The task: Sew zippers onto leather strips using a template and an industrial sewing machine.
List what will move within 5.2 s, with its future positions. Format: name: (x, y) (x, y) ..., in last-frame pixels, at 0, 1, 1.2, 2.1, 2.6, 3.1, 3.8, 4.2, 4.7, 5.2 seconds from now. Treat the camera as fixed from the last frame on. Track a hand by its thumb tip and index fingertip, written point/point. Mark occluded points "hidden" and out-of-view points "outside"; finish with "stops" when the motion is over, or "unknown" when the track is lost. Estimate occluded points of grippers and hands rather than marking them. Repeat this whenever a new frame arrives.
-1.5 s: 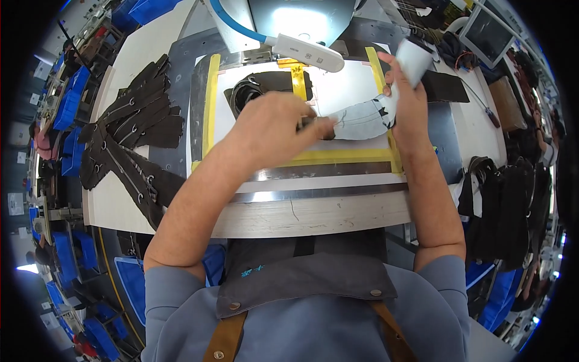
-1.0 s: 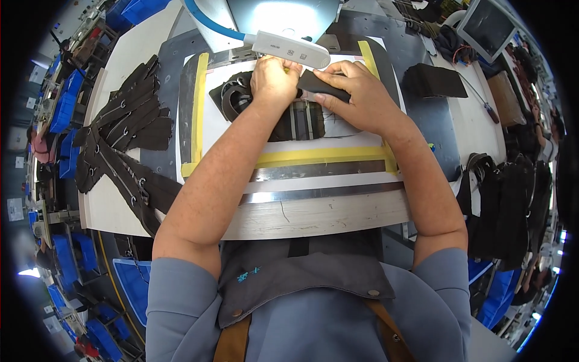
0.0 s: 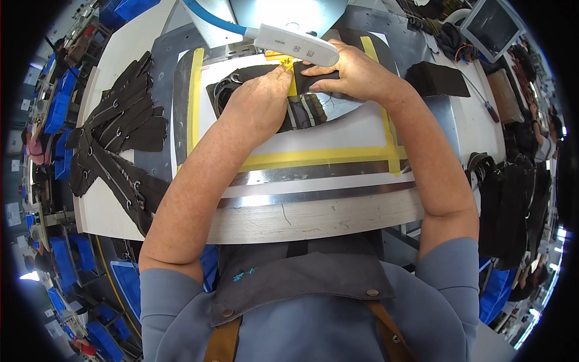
dark zipper strip with plaid lining: (291, 100) (288, 101) (288, 101) (295, 103) (295, 100) (291, 85) (284, 66) (299, 68) (300, 79) (453, 118)
dark zipper strip with plaid lining: (122, 178) (122, 178) (122, 178) (122, 178) (122, 178) (122, 178) (122, 178) (122, 178) (118, 195) (90, 169)
left hand: (275, 91)/(284, 71) (265, 98)/(294, 81) (269, 102)/(295, 83) (281, 106)/(299, 84) (278, 104)/(299, 83) (271, 95)/(298, 78) (285, 99)/(301, 86) (202, 147)/(203, 133) (136, 222)/(141, 194) (95, 171)/(88, 174)
right hand: (313, 91)/(306, 74) (315, 92)/(305, 77) (311, 93)/(305, 78) (313, 93)/(308, 79) (313, 90)/(309, 76) (311, 80)/(310, 61) (311, 61)/(309, 57) (327, 70)/(315, 46) (344, 93)/(316, 79) (529, 134)/(525, 100)

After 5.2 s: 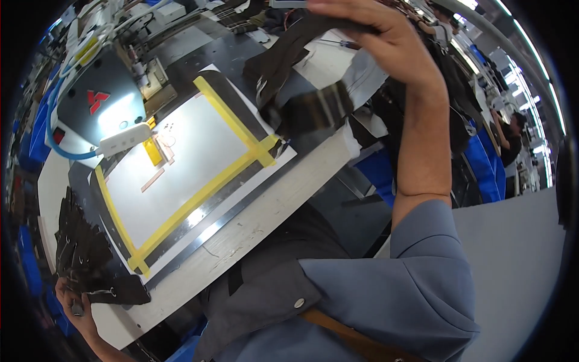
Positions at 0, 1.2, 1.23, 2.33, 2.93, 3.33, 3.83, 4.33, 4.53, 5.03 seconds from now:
dark zipper strip with plaid lining: (303, 81) (387, 113) stops
dark zipper strip with plaid lining: (75, 294) (116, 239) (114, 242) (112, 233) (98, 211) (99, 203) stops
left hand: (80, 295)/(76, 300) (194, 192)/(165, 172) (188, 195)/(162, 176) (166, 171)/(157, 177) (151, 152)/(142, 157) (153, 156)/(144, 152) (160, 163)/(154, 154) (159, 160)/(156, 153) (159, 160)/(155, 154) (155, 168)/(154, 160)
right hand: (349, 31)/(313, 10) (173, 175)/(178, 165) (174, 176)/(180, 166) (174, 162)/(179, 151) (174, 154)/(170, 146) (172, 153)/(168, 145) (174, 149)/(172, 140) (176, 150)/(170, 143) stops

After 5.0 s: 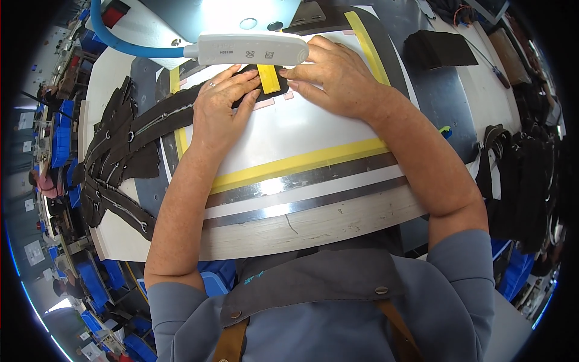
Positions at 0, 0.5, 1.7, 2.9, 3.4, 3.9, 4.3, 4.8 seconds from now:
black rectangular leather piece: hidden (439, 48) (439, 54) (320, 82) (309, 71) (308, 70) (309, 69) (309, 65)
left hand: (256, 93)/(258, 83) (254, 93)/(258, 80) (250, 71)/(243, 72) (273, 82)/(262, 67) (269, 98)/(264, 71) (275, 104)/(283, 81) (279, 107)/(285, 80) (285, 104)/(288, 78)
right hand: (296, 85)/(290, 75) (299, 80)/(297, 76) (416, 52)/(424, 37) (321, 95)/(293, 85) (310, 66)/(286, 66) (307, 69)/(283, 65) (307, 66)/(288, 62) (303, 65)/(285, 61)

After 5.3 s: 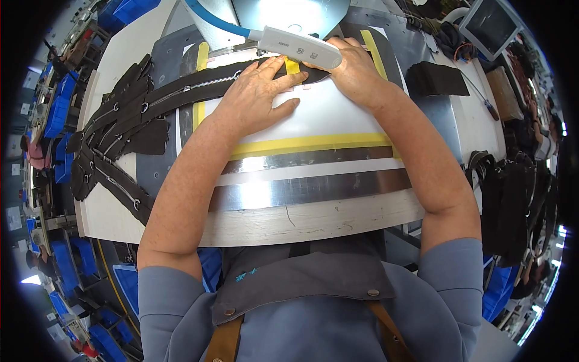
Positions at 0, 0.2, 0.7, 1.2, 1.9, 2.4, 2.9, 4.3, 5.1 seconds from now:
dark zipper strip with plaid lining: (187, 88) (188, 83) (189, 75) (188, 81) (176, 112) (131, 129) (164, 140) (185, 97) (181, 98)
black rectangular leather piece: (324, 70) (323, 62) (323, 59) (322, 57) (316, 99) hidden hidden hidden hidden
left hand: (296, 100)/(301, 79) (294, 102)/(297, 80) (279, 103)/(274, 86) (239, 63)/(223, 52) (215, 114)/(207, 103) (65, 108)/(65, 98) (253, 120)/(252, 104) (273, 94)/(277, 78) (273, 89)/(279, 76)
right hand: (326, 65)/(311, 60) (328, 57)/(311, 54) (327, 50)/(304, 48) (327, 53)/(307, 47) (325, 105)/(311, 89) (277, 176)/(239, 157) (271, 142)/(271, 133) (305, 86)/(306, 79) (306, 84)/(307, 78)

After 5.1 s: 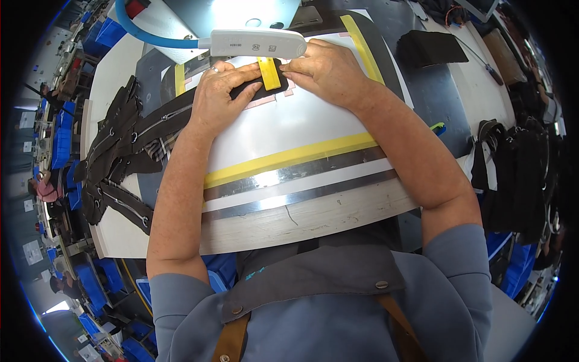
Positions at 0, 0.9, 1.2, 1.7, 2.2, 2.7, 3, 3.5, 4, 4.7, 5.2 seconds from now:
dark zipper strip with plaid lining: (167, 116) (168, 116) (166, 117) (168, 117) (176, 116) (163, 119) (166, 94) (245, 119) (230, 108) (258, 104) (266, 105)
black rectangular leather piece: hidden hidden hidden hidden hidden hidden hidden (369, 61) (317, 63) (319, 70) (307, 71)
left hand: (258, 88)/(261, 73) (248, 85)/(248, 81) (255, 80)/(250, 77) (274, 57)/(272, 58) (187, 112)/(162, 101) (135, 136)/(130, 129) (102, 78)/(129, 66) (227, 154)/(221, 113) (295, 114)/(297, 103) (290, 57)/(261, 49) (236, 78)/(240, 75)
right hand: (289, 76)/(290, 70) (289, 76)/(291, 67) (292, 76)/(291, 67) (292, 75)/(294, 67) (300, 69)/(299, 63) (281, 178)/(267, 168) (235, 260)/(195, 220) (341, 59)/(329, 43) (314, 74)/(318, 44) (314, 91)/(311, 60) (306, 88)/(298, 65)

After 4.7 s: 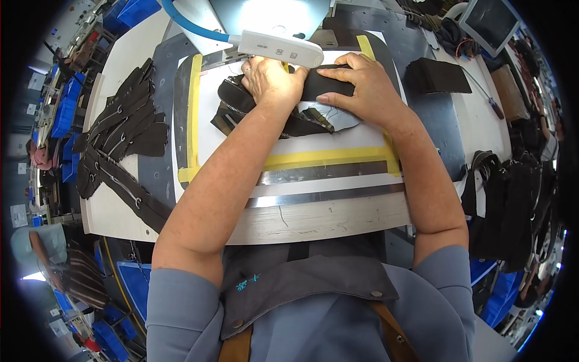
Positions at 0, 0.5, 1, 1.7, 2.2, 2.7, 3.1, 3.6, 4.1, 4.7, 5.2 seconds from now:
dark zipper strip with plaid lining: (267, 107) (275, 108) (277, 108) (276, 109) (277, 108) (281, 107) (282, 103) (278, 92) (276, 77) (281, 72) (271, 95)
black rectangular leather piece: (329, 83) (318, 83) (316, 83) (316, 84) (317, 85) (320, 84) (321, 81) (317, 71) (319, 61) (321, 50) (306, 73)
left hand: (304, 67)/(278, 55) (250, 79)/(254, 76) (275, 87)/(283, 71) (272, 90)/(288, 80) (271, 92)/(287, 86) (277, 92)/(293, 83) (277, 90)/(294, 81) (275, 89)/(292, 85) (267, 99)/(275, 89) (156, 213)/(147, 183) (142, 203)/(128, 192)
right hand: (322, 103)/(324, 73) (314, 99)/(311, 75) (312, 100)/(305, 79) (311, 98)/(302, 80) (313, 100)/(302, 81) (316, 98)/(305, 79) (316, 97)/(306, 77) (311, 83)/(305, 66) (305, 61)/(298, 46) (321, 67)/(313, 49) (323, 88)/(309, 63)

